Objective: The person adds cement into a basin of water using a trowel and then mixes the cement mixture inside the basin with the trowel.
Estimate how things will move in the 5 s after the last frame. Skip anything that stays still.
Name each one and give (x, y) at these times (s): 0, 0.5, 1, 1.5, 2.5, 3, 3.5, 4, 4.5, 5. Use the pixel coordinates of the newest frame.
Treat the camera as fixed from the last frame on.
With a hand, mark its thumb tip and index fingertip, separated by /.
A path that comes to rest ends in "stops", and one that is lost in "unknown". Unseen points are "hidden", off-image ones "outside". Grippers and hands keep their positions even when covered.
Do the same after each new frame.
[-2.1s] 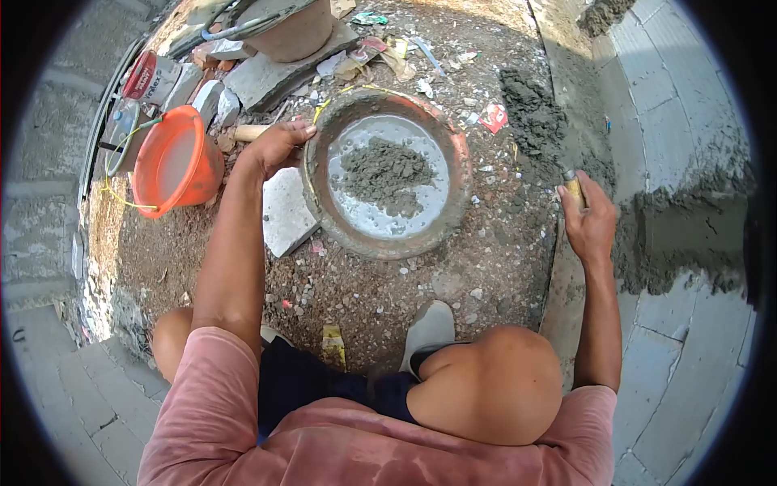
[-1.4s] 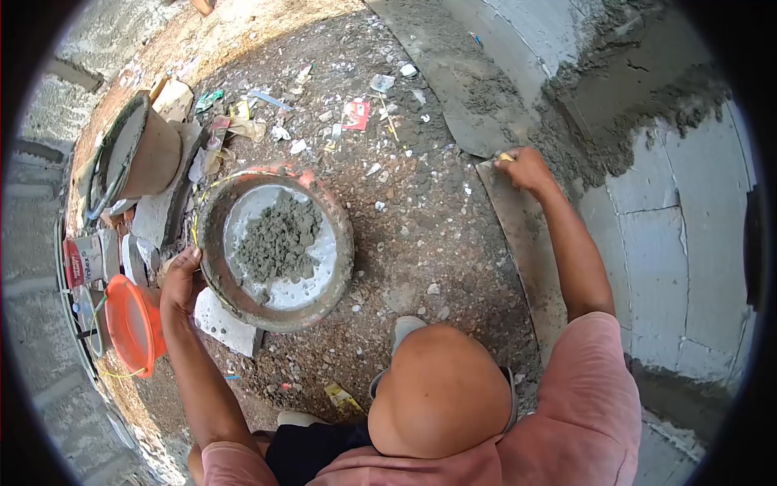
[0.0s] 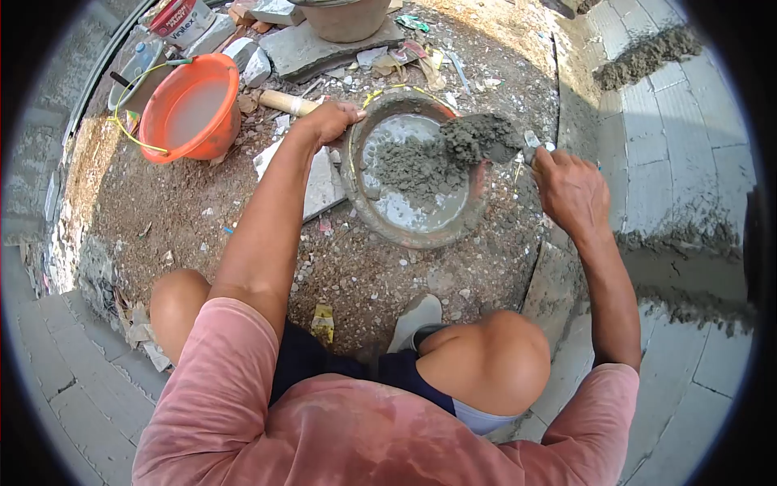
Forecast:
steel trowel with wooden handle: (495, 141) (434, 154) (437, 158) (428, 194) (418, 143) (409, 115) (420, 170) (448, 151) (429, 144) (448, 151)
right hand: (543, 170)/(552, 163) (476, 169)/(480, 162) (471, 172)/(476, 164) (450, 202)/(459, 204) (451, 168)/(458, 164) (449, 121)/(454, 118) (454, 180)/(457, 174) (471, 165)/(482, 165) (474, 156)/(487, 155) (481, 171)/(491, 169)

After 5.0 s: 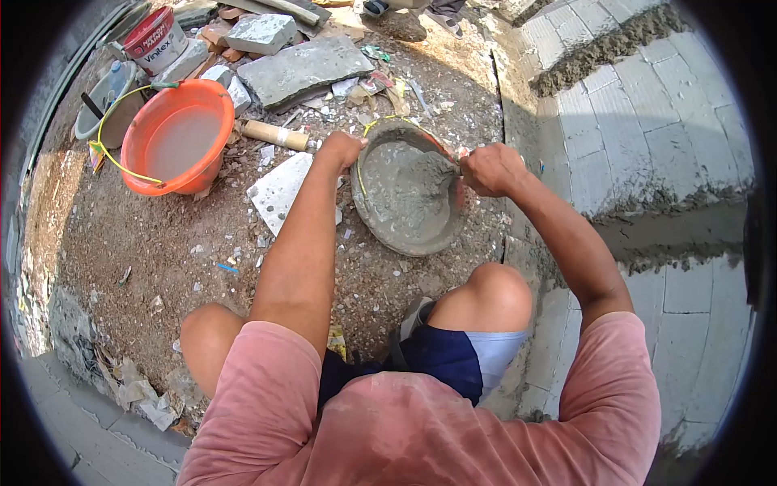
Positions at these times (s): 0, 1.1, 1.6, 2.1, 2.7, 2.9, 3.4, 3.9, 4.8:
steel trowel with wooden handle: (442, 171) (440, 186) (408, 174) (462, 177) (521, 277) (528, 266) (533, 269) (533, 267) (517, 226)
cement-coated mixing basin with yellow handle: (408, 188) (409, 187) (408, 187) (408, 191) (395, 188) stops
right hand: (471, 185)/(477, 182) (480, 185)/(481, 187) (438, 180)/(444, 177) (494, 220)/(497, 213) (523, 289)/(519, 295) (531, 279)/(528, 285) (534, 283)/(530, 291) (534, 278)/(531, 289) (520, 248)/(518, 253)

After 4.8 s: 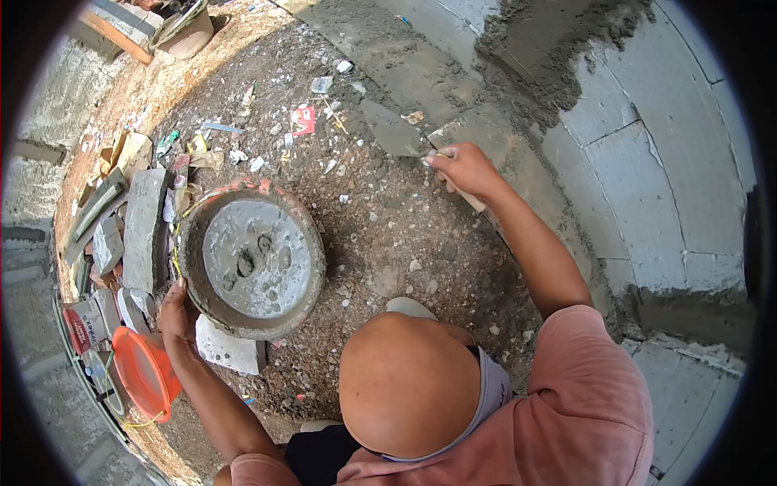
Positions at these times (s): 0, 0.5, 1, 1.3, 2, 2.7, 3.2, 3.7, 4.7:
steel trowel with wooden handle: (403, 137) (454, 105) (473, 95) (447, 83) (452, 82) (214, 233) (250, 280) (254, 272) (207, 243)
left hand: (180, 280)/(192, 273) (181, 278)/(193, 271) (181, 277)/(193, 273) (180, 276)/(192, 273) (181, 277)/(193, 272) (185, 276)/(196, 275) (188, 266)/(199, 273) stops
right hand: (432, 161)/(441, 163) (471, 115)/(475, 127) (486, 108)/(493, 119) (470, 111)/(482, 111) (462, 91)/(472, 99) (258, 208)/(250, 191) (242, 260)/(252, 239) (240, 263)/(241, 243) (217, 229)/(224, 219)

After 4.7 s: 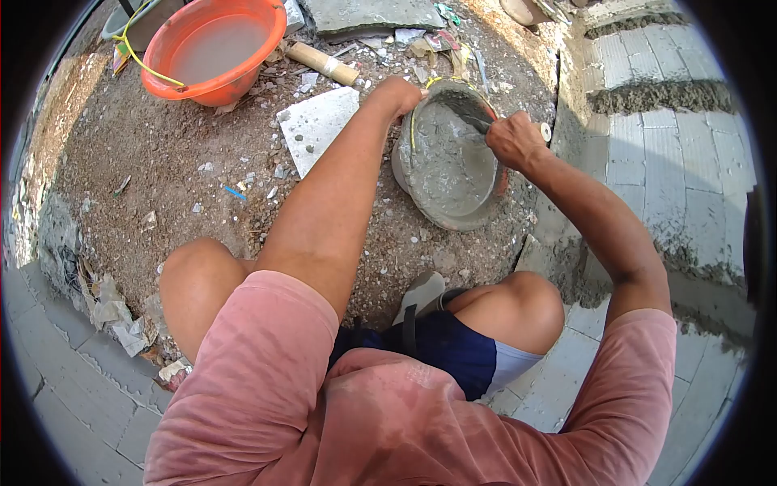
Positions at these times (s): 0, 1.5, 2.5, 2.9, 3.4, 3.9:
steel trowel with wooden handle: (475, 123) (483, 175) (469, 153) (481, 133) (532, 181) (483, 218)
right hand: (501, 139)/(509, 144) (509, 183)/(515, 179) (503, 164)/(504, 159) (517, 155)/(518, 148) (547, 230)/(557, 228) (517, 254)/(524, 256)

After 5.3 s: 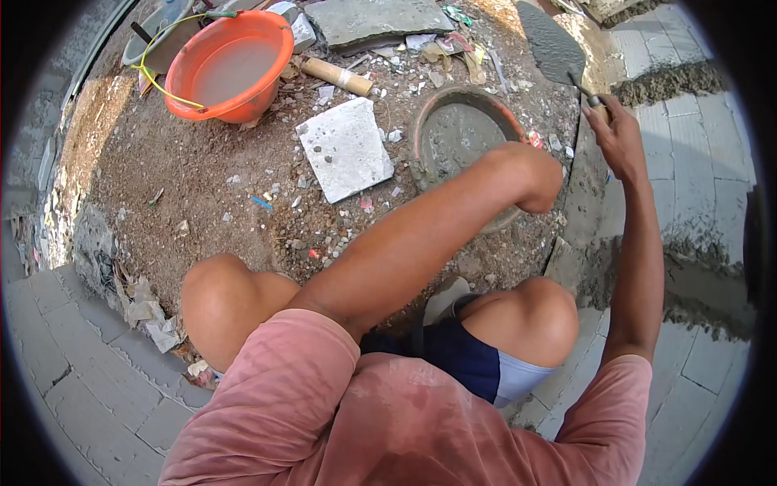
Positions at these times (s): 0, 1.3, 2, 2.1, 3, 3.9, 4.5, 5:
steel trowel with wooden handle: (557, 53) (490, 194) (491, 182) (501, 181) (519, 166) (527, 170) (553, 168) (530, 155)
left hand: (523, 190)/(524, 185) (230, 357)/(229, 323) (273, 328)/(216, 245) (273, 323)/(217, 241) (265, 324)/(211, 239) (270, 363)/(220, 231) (327, 355)/(316, 245) (304, 374)/(329, 326)
right hand: (585, 116)/(593, 112) (506, 200)/(511, 196) (505, 192)/(510, 186) (516, 188)/(520, 183) (561, 215)/(564, 196) (565, 189)/(563, 183) (557, 230)/(566, 229) (559, 202)/(569, 197)

